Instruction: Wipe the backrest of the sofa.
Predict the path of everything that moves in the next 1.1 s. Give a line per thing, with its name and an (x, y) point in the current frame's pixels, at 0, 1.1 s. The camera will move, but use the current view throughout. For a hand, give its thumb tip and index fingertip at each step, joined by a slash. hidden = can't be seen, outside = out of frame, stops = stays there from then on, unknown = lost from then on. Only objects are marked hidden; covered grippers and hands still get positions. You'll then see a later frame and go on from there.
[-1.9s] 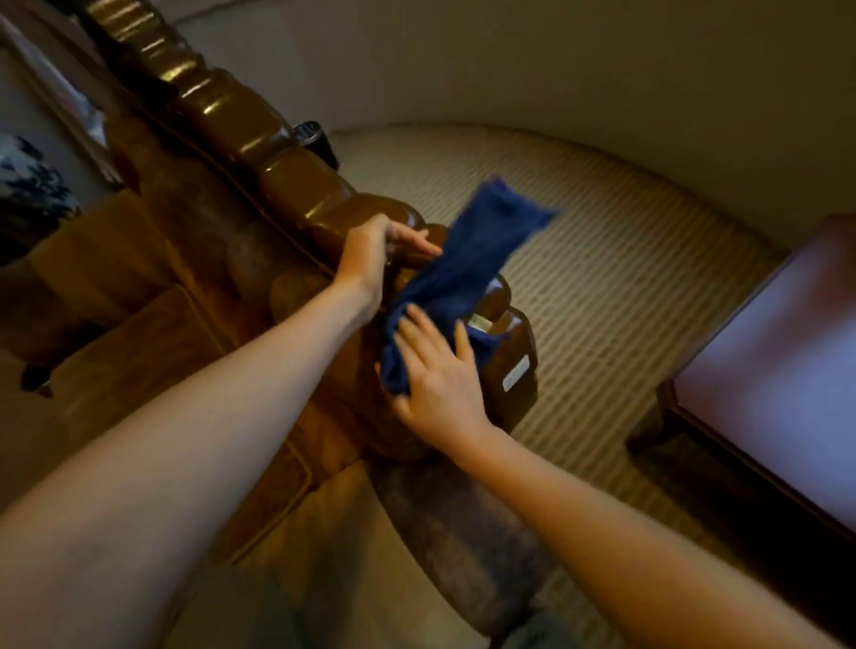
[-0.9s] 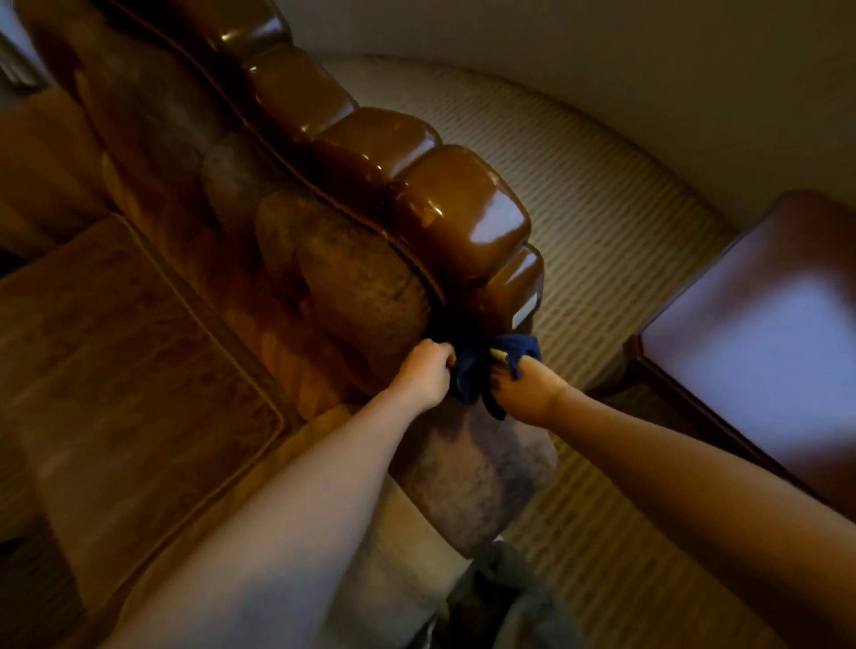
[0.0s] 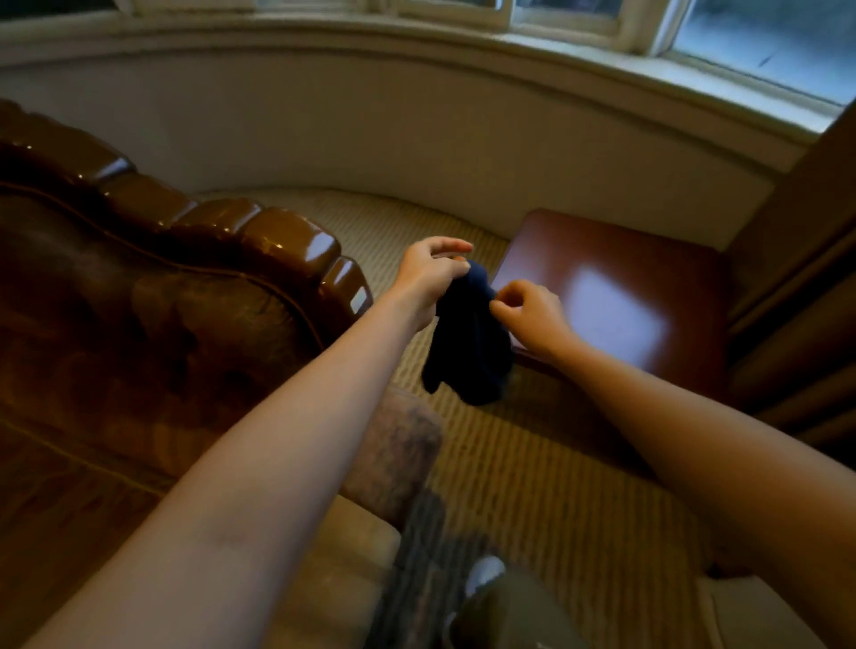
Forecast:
dark blue cleaning cloth: (468, 337) outside
left hand: (463, 270)/(471, 254) outside
right hand: (494, 303)/(493, 306) outside

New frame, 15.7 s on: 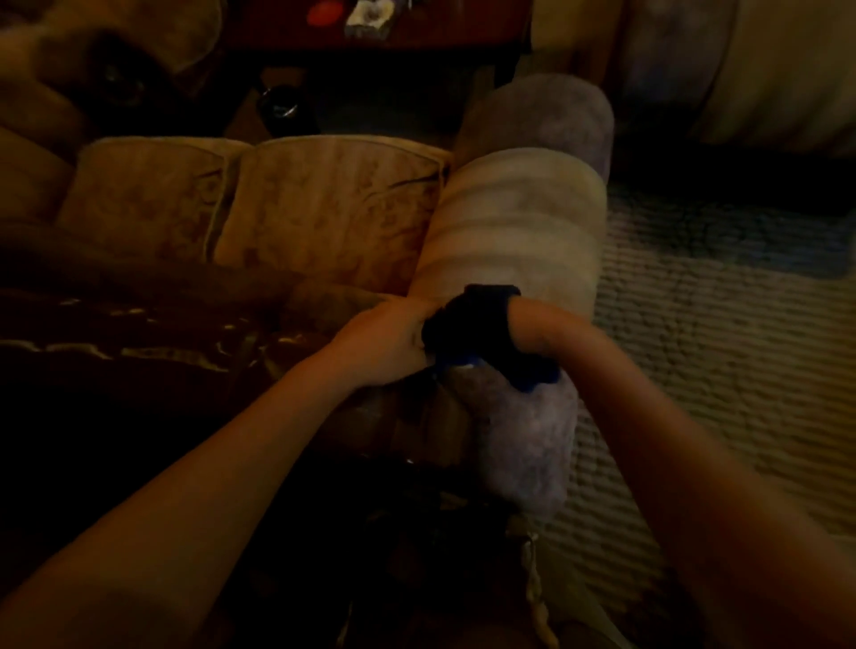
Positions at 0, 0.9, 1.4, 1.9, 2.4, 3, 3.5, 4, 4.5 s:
dark blue cleaning cloth: (484, 332) (319, 354) (356, 366) (373, 361) (398, 363) (450, 404) (481, 428) (420, 383) (269, 407)
left hand: (446, 355)/(458, 317) (282, 292)/(287, 288) (235, 302)/(266, 299) (216, 302)/(248, 302) (219, 301)/(250, 301) (290, 308)/(296, 320) (288, 309)/(300, 319) (298, 312)/(315, 299) (242, 357)/(278, 354)
right hand: (495, 362)/(489, 365) (294, 410)/(310, 353) (329, 382)/(354, 364) (356, 343)/(367, 355) (390, 342)/(385, 346) unknown

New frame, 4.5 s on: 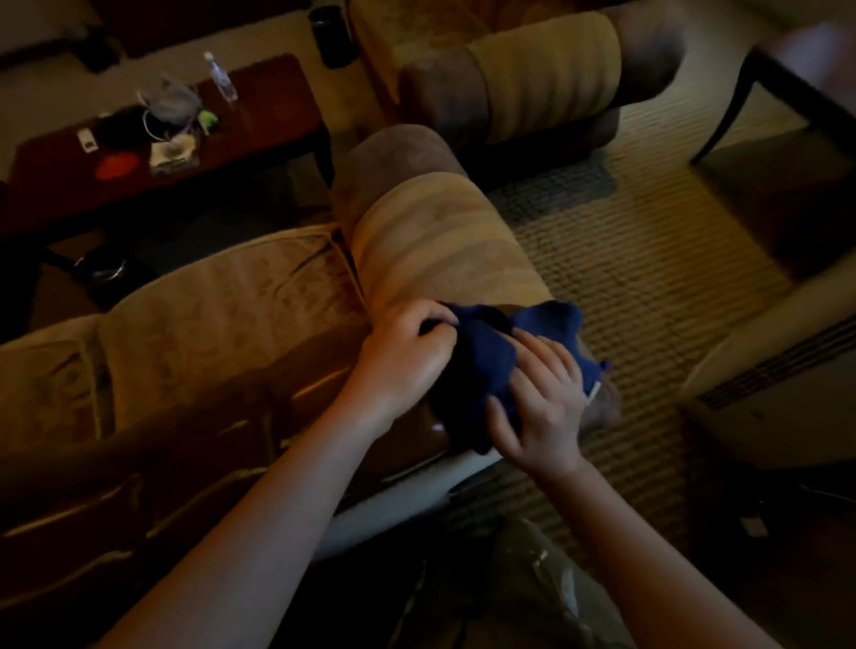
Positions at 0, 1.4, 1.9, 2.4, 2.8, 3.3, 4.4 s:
dark blue cleaning cloth: (498, 364) (531, 441) (570, 417) (575, 417) (556, 427) (506, 353) (445, 302)
left hand: (457, 331)/(476, 316) (533, 355)/(543, 327) (532, 353)/(542, 324) (531, 357)/(540, 324) (531, 360)/(538, 326) (426, 282)/(436, 283) (212, 383)/(228, 352)
right hand: (485, 377)/(484, 345) (507, 431)/(495, 419) (561, 417)/(546, 414) (559, 413)/(548, 398) (532, 445)/(554, 415) (427, 358)/(421, 321) (353, 319)/(380, 311)

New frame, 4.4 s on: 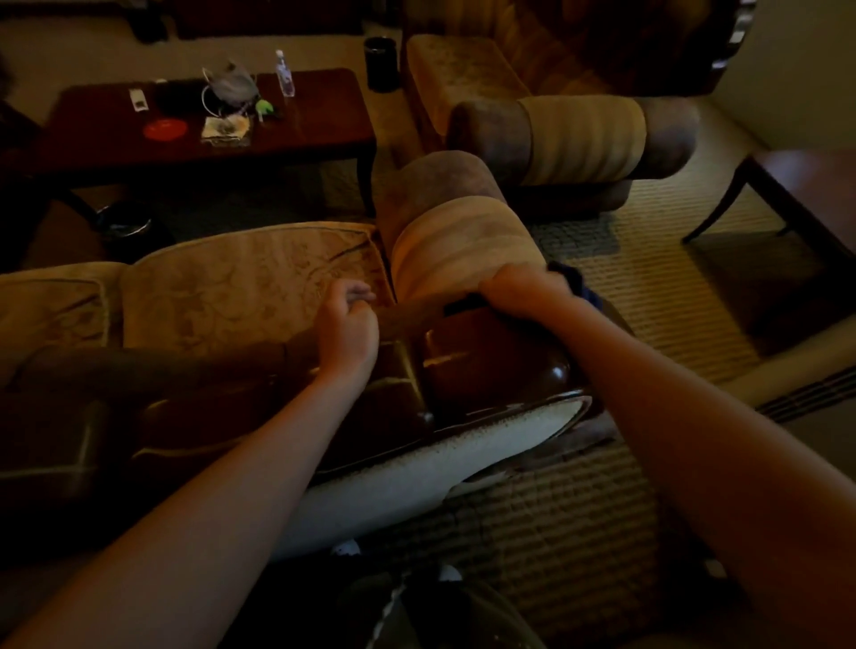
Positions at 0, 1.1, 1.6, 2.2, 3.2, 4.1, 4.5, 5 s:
dark blue cleaning cloth: (555, 281) (505, 336) (491, 334) (495, 331) (559, 323) (577, 398) (486, 430) (461, 436)
left hand: (355, 309)/(369, 288) (354, 318)/(379, 293) (357, 317)/(380, 290) (356, 318)/(384, 300) (426, 314)/(428, 303) (466, 353)/(493, 323) (464, 346)/(494, 323) (459, 341)/(491, 323)
right hand: (475, 281)/(487, 283) (417, 356)/(407, 344) (416, 336)/(417, 308) (443, 284)/(454, 281) (488, 322)/(486, 310) (579, 393)/(585, 384) (473, 423)/(444, 407) (447, 428)/(414, 425)

